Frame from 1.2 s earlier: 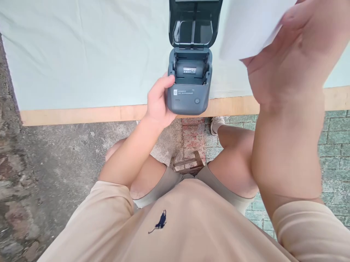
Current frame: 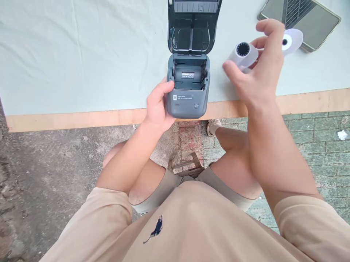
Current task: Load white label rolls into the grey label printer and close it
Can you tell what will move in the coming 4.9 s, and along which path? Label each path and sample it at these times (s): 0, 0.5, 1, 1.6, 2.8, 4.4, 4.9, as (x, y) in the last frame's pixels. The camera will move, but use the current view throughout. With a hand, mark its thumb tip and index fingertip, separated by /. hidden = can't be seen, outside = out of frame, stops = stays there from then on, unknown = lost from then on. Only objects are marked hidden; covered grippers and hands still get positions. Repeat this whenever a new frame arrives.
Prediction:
thick white label roll: (285, 44) (270, 43) (249, 41) (196, 78) (192, 78) (193, 86) (192, 109)
left hand: (171, 78)/(183, 83) (172, 78)/(182, 86) (176, 79)/(187, 74) (182, 84)/(184, 74) (181, 85)/(186, 76) (194, 100)/(186, 70) (184, 94)/(183, 68)

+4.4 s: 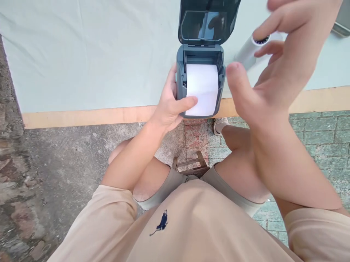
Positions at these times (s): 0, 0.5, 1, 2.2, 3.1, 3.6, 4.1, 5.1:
thin white label roll with black core: (253, 49) (253, 49) (253, 49) (253, 49) (253, 49) (246, 48) (235, 55) (209, 72)
thick white label roll: (202, 80) (200, 106) (195, 100) hidden (283, 5) stops
left hand: (202, 95)/(194, 63) (192, 89)/(191, 60) (173, 72)/(188, 78) (180, 71)/(195, 75) (182, 69)/(197, 72) (182, 71)/(195, 77) (182, 70)/(195, 78) (189, 72)/(196, 72)
right hand: (233, 73)/(240, 43) (206, 86)/(216, 41) (208, 86)/(225, 58) unknown

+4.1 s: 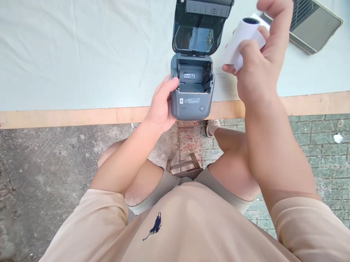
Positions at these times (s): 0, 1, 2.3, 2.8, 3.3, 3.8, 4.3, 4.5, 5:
thin white label roll with black core: (222, 64) (201, 76) (191, 80) (196, 86) (196, 108) (196, 106) (196, 99) (198, 84) (202, 89)
left hand: (176, 74)/(188, 81) (182, 76)/(189, 76) (177, 74)/(185, 73) (192, 92)/(188, 72) (187, 89)/(189, 71) (175, 77)/(188, 79) (177, 78)/(190, 78) (175, 76)/(187, 80) (185, 82)/(193, 75)

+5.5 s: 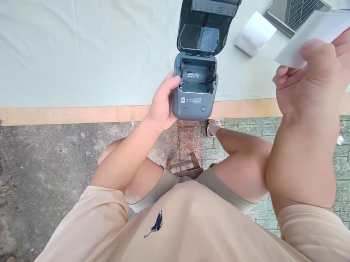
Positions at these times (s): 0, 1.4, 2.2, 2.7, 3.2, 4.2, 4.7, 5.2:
thin white label roll with black core: (312, 38) (290, 55) stops
thick white label roll: (255, 34) hidden (191, 73) (194, 75) (189, 76) (194, 88) (193, 98) (192, 96)
left hand: (179, 74)/(194, 76) (178, 73)/(193, 74) (180, 74)/(189, 74) (181, 74)/(189, 73) (178, 71)/(186, 73) (189, 94)/(188, 69) (174, 72)/(190, 64) (174, 75)/(186, 76)

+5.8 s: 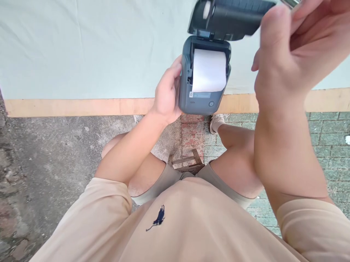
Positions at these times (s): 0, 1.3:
thick white label roll: (209, 68) (296, 21)
left hand: (182, 60)/(199, 56) (185, 59)/(205, 63)
right hand: (256, 28)/(257, 37) (294, 40)/(288, 1)

